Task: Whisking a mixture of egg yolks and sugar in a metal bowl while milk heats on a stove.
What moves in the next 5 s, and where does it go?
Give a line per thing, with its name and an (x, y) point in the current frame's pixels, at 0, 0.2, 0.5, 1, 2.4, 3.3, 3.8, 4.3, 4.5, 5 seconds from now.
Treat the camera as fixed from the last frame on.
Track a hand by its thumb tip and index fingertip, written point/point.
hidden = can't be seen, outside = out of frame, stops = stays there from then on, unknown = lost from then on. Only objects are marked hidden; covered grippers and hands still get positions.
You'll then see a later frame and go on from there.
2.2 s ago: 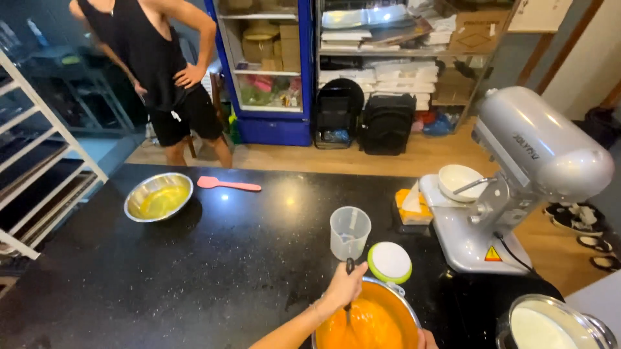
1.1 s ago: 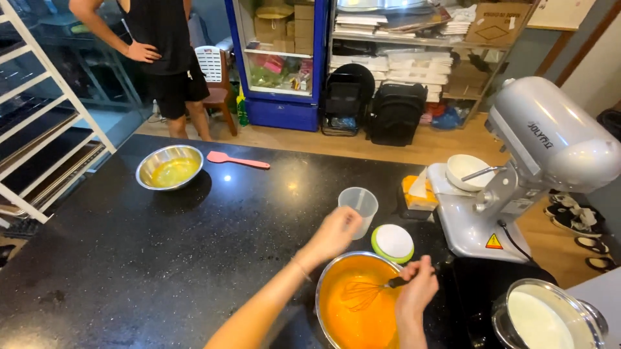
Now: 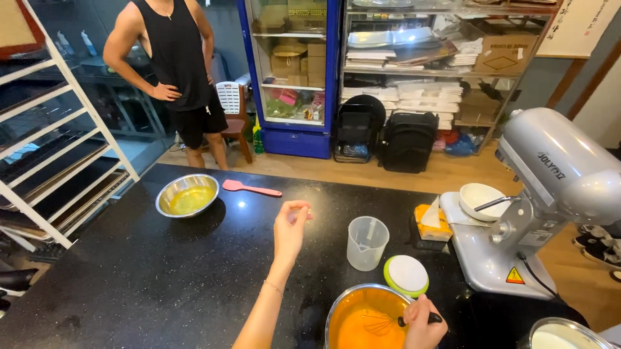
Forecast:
wire whisk with black handle: (399, 322) (397, 319) (389, 318) (396, 318) (394, 314) (397, 300) (419, 340) outside (411, 342) (411, 346)
metal bowl of orange egg yolk mixture: (374, 325) (374, 325) (374, 325) (374, 325) (374, 325) (374, 325) (385, 337) (382, 330) stops
left hand: (306, 209)/(305, 206) (308, 211)/(309, 208) (307, 212)/(308, 208) (372, 213)/(386, 201) (472, 203)/(499, 189) (358, 313)/(352, 307) (344, 309)/(342, 300) (342, 305)/(345, 305) stops
right hand: (424, 297)/(416, 318) (420, 294)/(412, 315) (412, 292)/(406, 312) (413, 288)/(406, 308) (409, 283)/(404, 302) (411, 287)/(404, 298) (481, 332)/outside (458, 302)/(450, 325) stops

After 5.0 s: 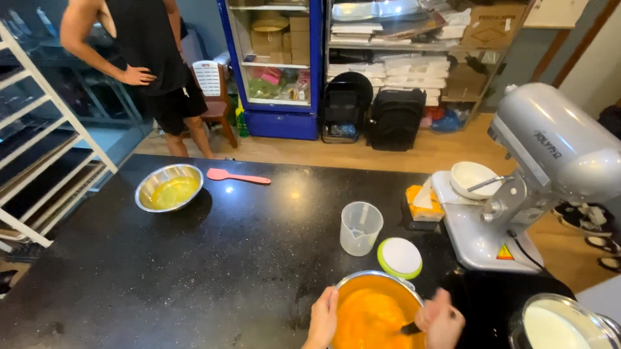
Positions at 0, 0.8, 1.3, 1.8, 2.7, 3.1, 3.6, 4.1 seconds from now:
wire whisk with black handle: (406, 330) (396, 334) (416, 301) (406, 288) (359, 324) (402, 346) (433, 300) (434, 326)
metal bowl of orange egg yolk mixture: (376, 316) (381, 319) (383, 327) (386, 328) (368, 328) (384, 333) (399, 329) (403, 336)
left hand: (333, 291)/(335, 290) (338, 285)/(339, 274) (338, 288)/(342, 283) (339, 287)/(343, 282) (326, 288)/(332, 283) (334, 290)/(337, 285) (341, 298)/(345, 295) (344, 300)/(348, 295)
right hand: (451, 285)/(442, 310) (430, 297)/(428, 326) (438, 277)/(436, 301) (411, 243)/(413, 266) (360, 326)/(363, 330) outside (442, 275)/(432, 288) (442, 262)/(450, 286)

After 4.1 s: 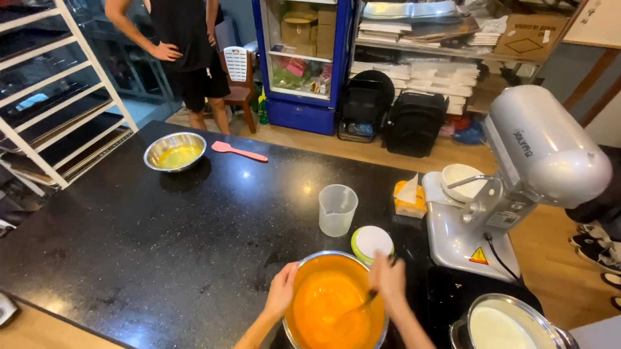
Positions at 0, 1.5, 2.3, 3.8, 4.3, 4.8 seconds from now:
wire whisk with black handle: (367, 301) (363, 276) (364, 302) (314, 266) (295, 272) (299, 272)
metal bowl of orange egg yolk mixture: (335, 303) (340, 293) (339, 288) (331, 296) (326, 296) (322, 305)
left hand: (295, 265)/(302, 263) (293, 268)/(300, 266) (299, 270)/(304, 268) (293, 225)/(294, 250) (299, 216)/(295, 240) (306, 216)/(299, 236)
right hand: (389, 245)/(390, 268) (392, 252)/(386, 274) (388, 272)/(389, 294) (371, 278)/(373, 275) (369, 281)/(370, 276) (369, 287)/(371, 281)

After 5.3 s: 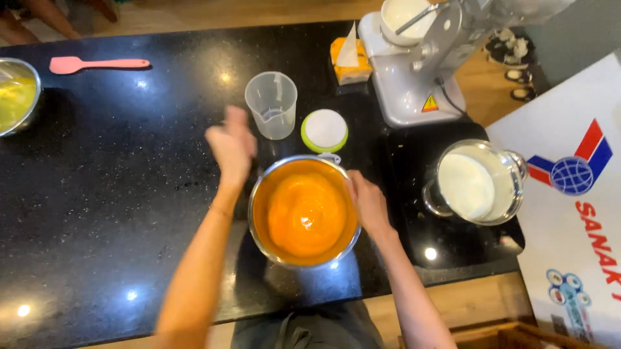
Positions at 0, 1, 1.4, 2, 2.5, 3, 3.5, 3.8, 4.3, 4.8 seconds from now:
wire whisk with black handle: (260, 174) (284, 182) (267, 167) (271, 169) (276, 168) (310, 184) (345, 200) (357, 178) (355, 183) (358, 178)
metal bowl of orange egg yolk mixture: (305, 211) (302, 204) (303, 206) (304, 204) (304, 206) (297, 201) (301, 208) (308, 204) (309, 192) (310, 194)
left hand: (249, 121)/(255, 148) (261, 129)/(264, 140) (254, 119)/(249, 145) (254, 122)/(251, 151) (259, 112)/(259, 134) (304, 146)/(308, 156) (256, 197)/(262, 186) (259, 203)/(259, 194) (262, 189)/(259, 180) (263, 189)/(261, 180)
right hand: (347, 182)/(348, 175) (345, 178)/(347, 173) (346, 178)/(348, 172) (347, 178)/(349, 172) (347, 180)/(348, 173) (308, 189)/(318, 161) (370, 158)/(373, 183) (385, 137)/(380, 161) (380, 149)/(377, 172) (384, 141)/(377, 155)

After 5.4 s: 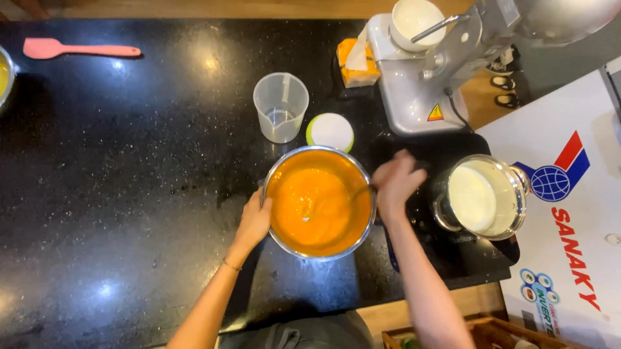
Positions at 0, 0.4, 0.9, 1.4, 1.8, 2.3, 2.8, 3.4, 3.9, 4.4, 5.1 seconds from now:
wire whisk with black handle: (365, 190) (344, 197) (316, 177) (353, 183) (359, 183) (366, 180) (354, 199) (374, 182) (353, 196) (364, 197) (327, 210)
metal bowl of orange egg yolk mixture: (318, 203) (315, 200) (319, 218) (319, 218) (318, 200) (317, 203) (316, 201) (319, 205) (311, 214) (319, 208) (319, 212)
left hand: (269, 196)/(264, 185) (266, 192)/(260, 182) (266, 156)/(258, 152) (274, 147)/(274, 145) (267, 169)/(271, 168) (270, 171)/(275, 170) (271, 166)/(275, 167) (277, 174)/(277, 182) (269, 178)/(270, 179) (272, 175)/(276, 173) (271, 175)/(275, 175)
right hand: (400, 155)/(396, 170) (369, 150)/(367, 170) (317, 134)/(315, 155) (386, 142)/(371, 172) (384, 157)/(380, 176) (388, 152)/(385, 172) (393, 162)/(386, 174) (374, 147)/(371, 161) (388, 157)/(377, 173) (393, 165)/(389, 186) (336, 163)/(341, 175)

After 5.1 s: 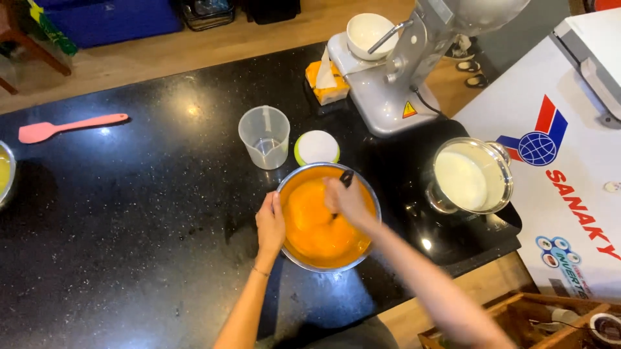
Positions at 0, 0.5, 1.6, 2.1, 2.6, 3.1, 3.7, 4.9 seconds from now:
wire whisk with black handle: (334, 213) (346, 191) (353, 212) (357, 208) (355, 210) (359, 201) (353, 209) (291, 214)
left hand: (276, 194)/(279, 193) (276, 193)/(280, 192) (276, 194)/(280, 192) (276, 195)/(280, 194) (275, 193)/(280, 193) (275, 191)/(280, 191) (276, 191)/(281, 190) (259, 175)/(272, 204)
right hand: (332, 170)/(338, 179) (374, 155)/(373, 173) (374, 165)/(373, 174) (373, 166)/(372, 178) (376, 167)/(377, 178) (382, 168)/(384, 175) (386, 175)/(383, 196) (375, 200)/(376, 185)

